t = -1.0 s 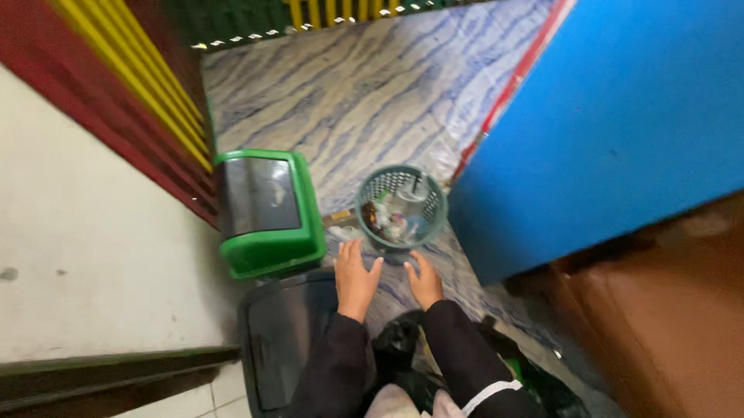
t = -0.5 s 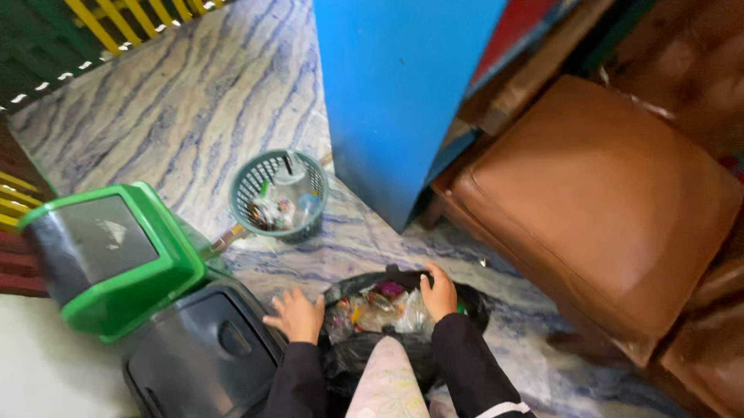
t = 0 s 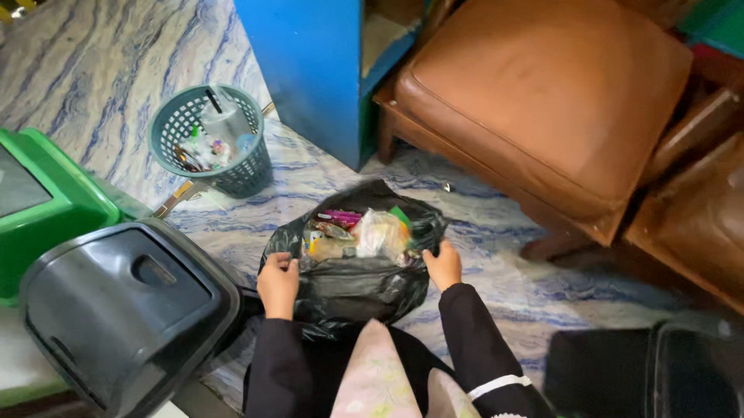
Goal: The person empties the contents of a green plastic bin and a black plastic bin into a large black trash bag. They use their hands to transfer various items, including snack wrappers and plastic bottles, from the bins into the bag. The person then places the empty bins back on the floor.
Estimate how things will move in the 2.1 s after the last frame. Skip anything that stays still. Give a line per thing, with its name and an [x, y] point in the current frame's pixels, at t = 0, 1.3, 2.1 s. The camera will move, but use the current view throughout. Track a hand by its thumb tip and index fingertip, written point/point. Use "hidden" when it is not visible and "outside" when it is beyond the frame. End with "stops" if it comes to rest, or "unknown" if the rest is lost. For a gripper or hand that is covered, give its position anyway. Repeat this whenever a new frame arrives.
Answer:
large black trash bag: [352, 258] [342, 256] [344, 236]
left hand: [295, 261]/[285, 256] [366, 260]/[362, 243] [408, 232]/[394, 210]
right hand: [423, 249]/[439, 238] [414, 280]/[412, 266] [440, 233]/[445, 224]

